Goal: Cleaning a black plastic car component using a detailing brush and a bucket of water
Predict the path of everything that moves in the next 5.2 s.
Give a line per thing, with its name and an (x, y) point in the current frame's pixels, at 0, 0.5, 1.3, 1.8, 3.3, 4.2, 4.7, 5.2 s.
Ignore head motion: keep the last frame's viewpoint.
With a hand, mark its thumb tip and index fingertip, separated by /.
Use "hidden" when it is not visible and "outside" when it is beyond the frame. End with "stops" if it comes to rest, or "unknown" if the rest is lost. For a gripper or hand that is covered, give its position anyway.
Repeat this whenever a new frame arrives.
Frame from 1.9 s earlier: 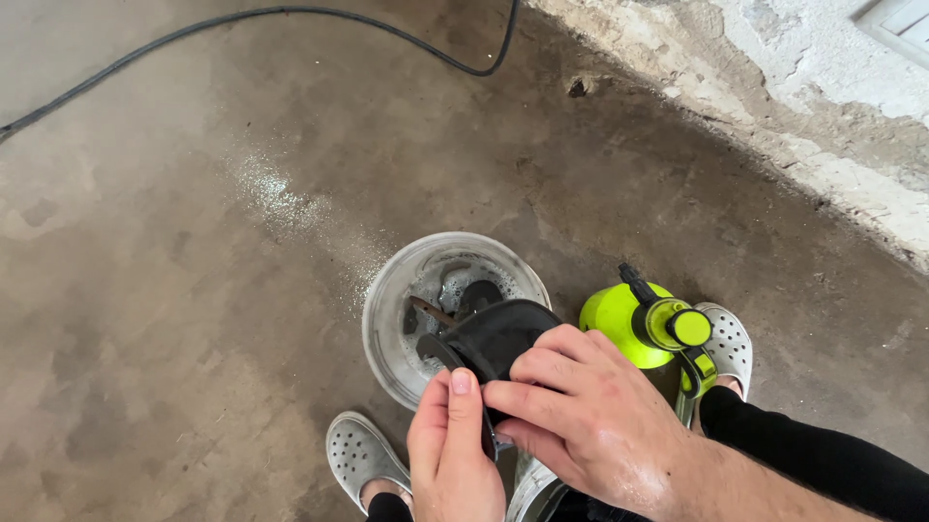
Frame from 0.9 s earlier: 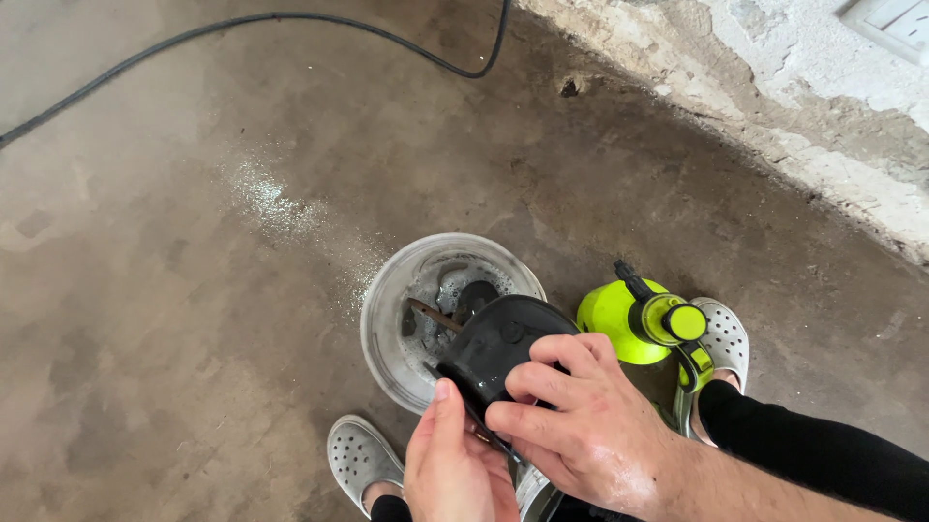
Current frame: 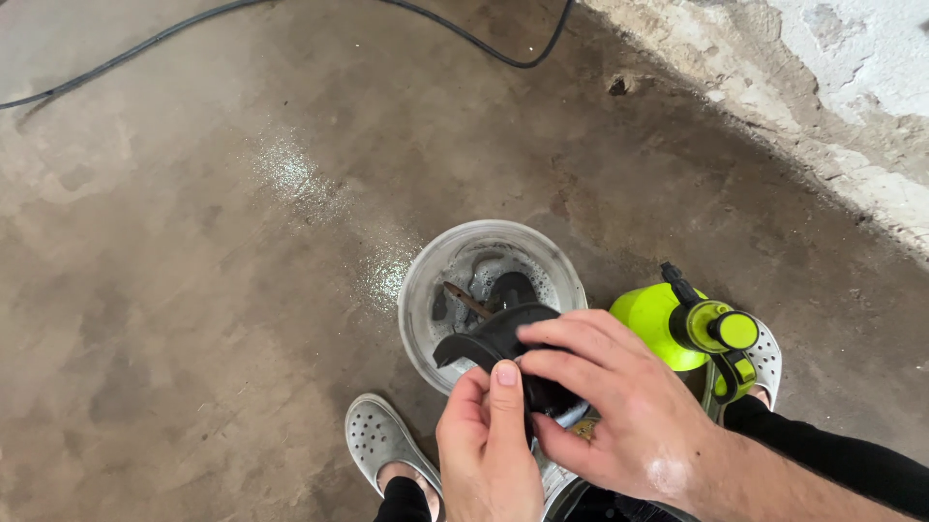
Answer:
black plastic dome-shaped car part: (515, 360) (540, 406) (500, 446) (518, 440) (592, 425) (582, 432) (580, 429) (580, 419)
left hand: (506, 366)/(521, 395) (548, 385)/(550, 407) (494, 420)/(495, 448) (517, 413)/(509, 451) (590, 387)/(568, 431) (578, 386)/(564, 432) (579, 386)/(557, 433) (572, 375)/(560, 422)
right hand: (532, 411)/(519, 371) (555, 417)/(534, 386) (493, 430)/(510, 435) (522, 431)/(534, 428) (599, 402)/(612, 399) (589, 401)/(601, 403) (582, 400)/(601, 402) (590, 386)/(597, 391)

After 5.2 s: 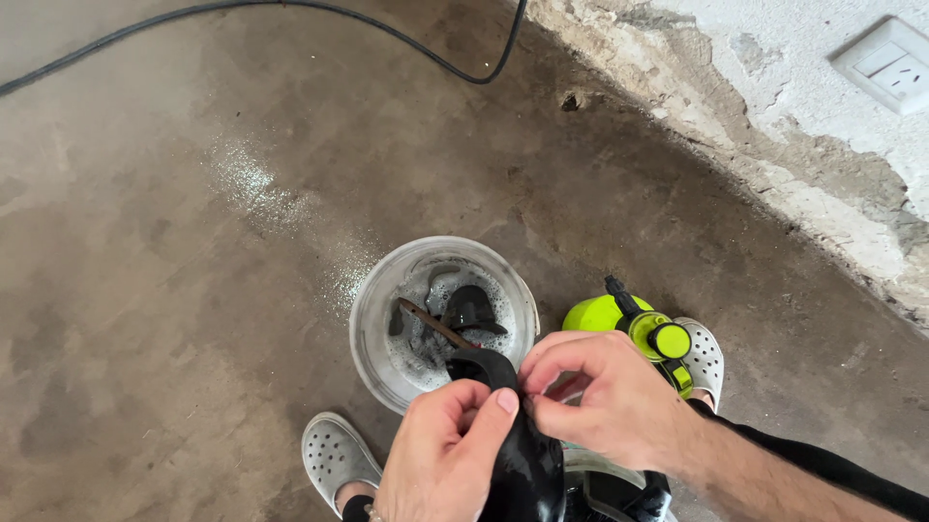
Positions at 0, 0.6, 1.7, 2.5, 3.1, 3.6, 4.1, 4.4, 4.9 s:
black plastic dome-shaped car part: (518, 435) (515, 396) (516, 394) (516, 382) (508, 362) (499, 355) (359, 337) (266, 374) (334, 380)
left hand: (511, 391)/(500, 438) (506, 392)/(509, 420) (497, 394)/(503, 411) (487, 391)/(487, 410) (481, 378)/(490, 391) (447, 354)/(465, 395) (272, 350)/(312, 330) (198, 397)/(251, 374) (260, 384)/(272, 368)
right hand: (528, 402)/(534, 407) (530, 409)/(528, 402) (528, 422)/(522, 393) (531, 415)/(527, 384) (536, 421)/(521, 406) (522, 417)/(514, 384) (516, 370)/(523, 373) (453, 330)/(449, 330) (434, 284)/(427, 287)

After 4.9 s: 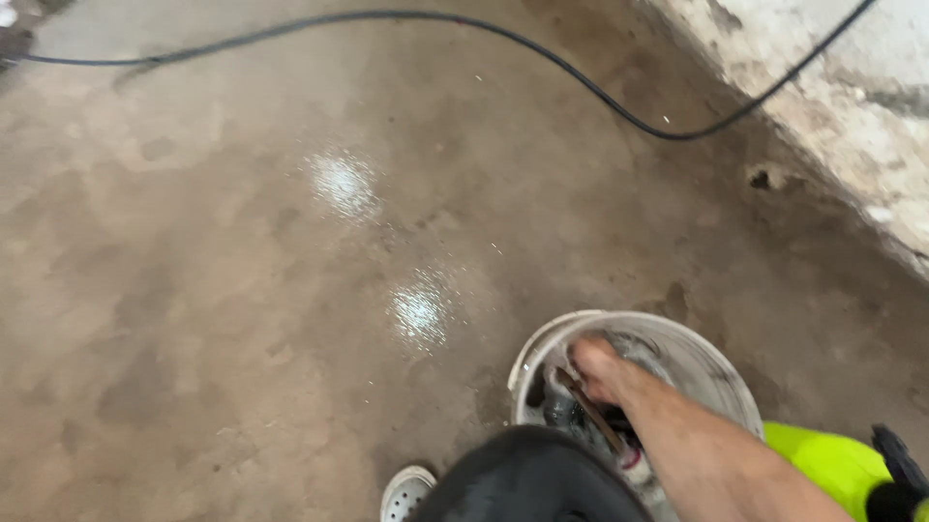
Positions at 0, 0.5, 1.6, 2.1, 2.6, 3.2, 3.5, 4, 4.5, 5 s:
black plastic dome-shaped car part: (530, 486) (640, 498) hidden hidden (637, 454) (775, 502) (716, 491) (764, 493) (726, 478) (687, 458)
left hand: (441, 466)/(443, 439) (565, 455)/(591, 474) unknown
right hand: (572, 350)/(561, 350) (778, 419)/(735, 421) (577, 349)/(598, 344) (595, 353)/(596, 354) (753, 358)/(727, 354) (709, 384)/(703, 402) (746, 367)/(725, 354) outside outside outside

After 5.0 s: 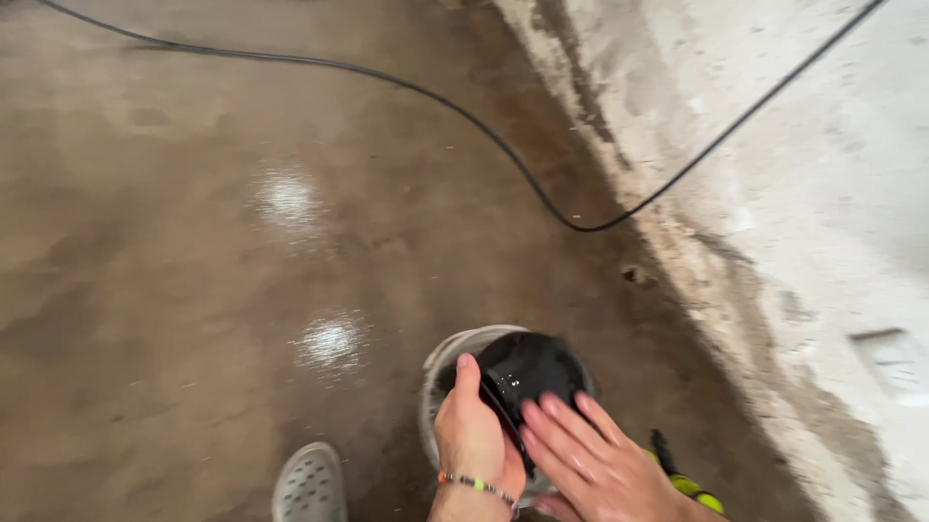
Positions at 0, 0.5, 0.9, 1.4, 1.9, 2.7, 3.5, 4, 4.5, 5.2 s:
black plastic dome-shaped car part: (525, 389) (423, 346) (417, 363) (514, 374) (576, 374) (639, 403) (572, 383) (555, 400) (553, 429) (575, 434)
fluffy gray brush with black handle: hidden hidden hidden (627, 437) (619, 425) (643, 404) (590, 442) (602, 440) (617, 452) (623, 459)
left hand: (463, 359)/(496, 360) (382, 341)/(420, 332) (354, 363)/(381, 356) (475, 363)/(494, 341) (568, 362)/(570, 379) (523, 351)/(557, 342) (537, 377)/(562, 378) (555, 402)/(550, 422) (602, 459)/(544, 432) (639, 460)/(575, 462)
right hand: (531, 499)/(525, 434) (497, 401)/(482, 389) (465, 411)/(454, 400) (671, 478)/(657, 433) (660, 454)/(636, 413) (615, 468)/(628, 431) (610, 479)/(613, 436) (602, 462)/(598, 421) (607, 446)/(600, 406) (615, 457)/(605, 422)

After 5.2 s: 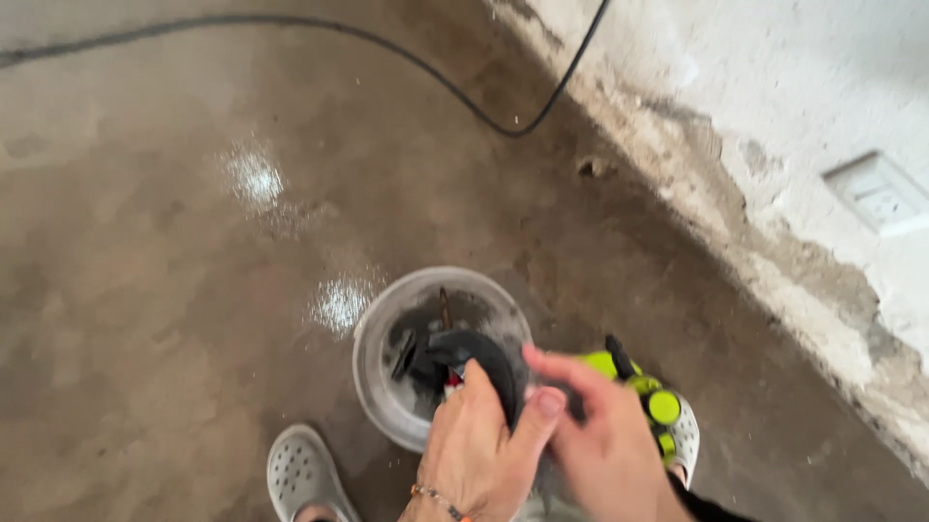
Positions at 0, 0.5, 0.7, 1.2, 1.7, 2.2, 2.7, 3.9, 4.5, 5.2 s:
black plastic dome-shaped car part: (486, 377) (503, 368) (490, 366) (491, 366) (503, 369) (480, 367) (507, 378) (470, 328) (434, 313) (444, 338)
fluffy gray brush with black handle: (544, 391) (545, 351) (551, 397) (551, 370) (541, 352) (540, 384) (514, 386) (483, 435) (468, 430) (510, 371)
left hand: (550, 394)/(499, 403) (586, 395)/(517, 389) (539, 356)/(507, 387) (574, 388)/(507, 385) (584, 386)/(520, 401) (526, 357)/(500, 381) (497, 355)/(496, 387) (346, 306)/(440, 286) (411, 333)/(379, 288) (454, 316)/(477, 319)
right hand: (532, 393)/(525, 354) (537, 352)/(526, 326) (530, 389)/(522, 361) (541, 378)/(527, 339) (547, 377)/(537, 337) (520, 375)/(512, 341) (513, 408)/(495, 369) (485, 458)/(467, 416) (475, 461)/(460, 415) (518, 402)/(520, 353)

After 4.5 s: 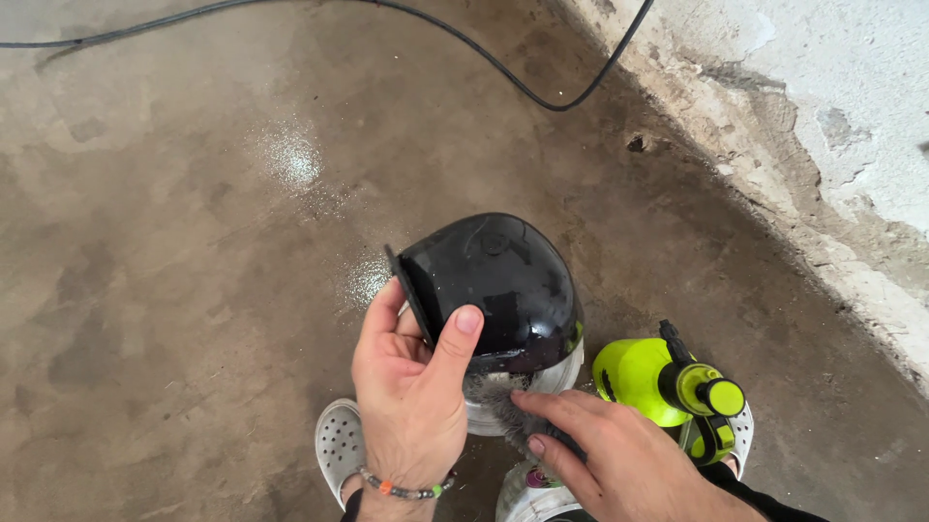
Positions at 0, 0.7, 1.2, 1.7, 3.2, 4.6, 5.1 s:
black plastic dome-shaped car part: (489, 294) (496, 320) (519, 350) (505, 347) (501, 349) (508, 340) (505, 336)
fluffy gray brush with black handle: (520, 413) (567, 355) (562, 347) (560, 341) (557, 338) (588, 324) (571, 331)
left hand: (468, 315)/(431, 268) (509, 297)/(529, 301) (523, 318)/(548, 332) (490, 319)/(526, 344) (495, 331)/(523, 378) (494, 321)/(512, 381) (468, 315)/(506, 344)
right hand: (529, 445)/(511, 399) (576, 387)/(578, 336) (579, 358)/(572, 321) (587, 338)/(569, 316) (590, 338)/(575, 327) (608, 316)/(603, 299) (598, 331)/(594, 306)

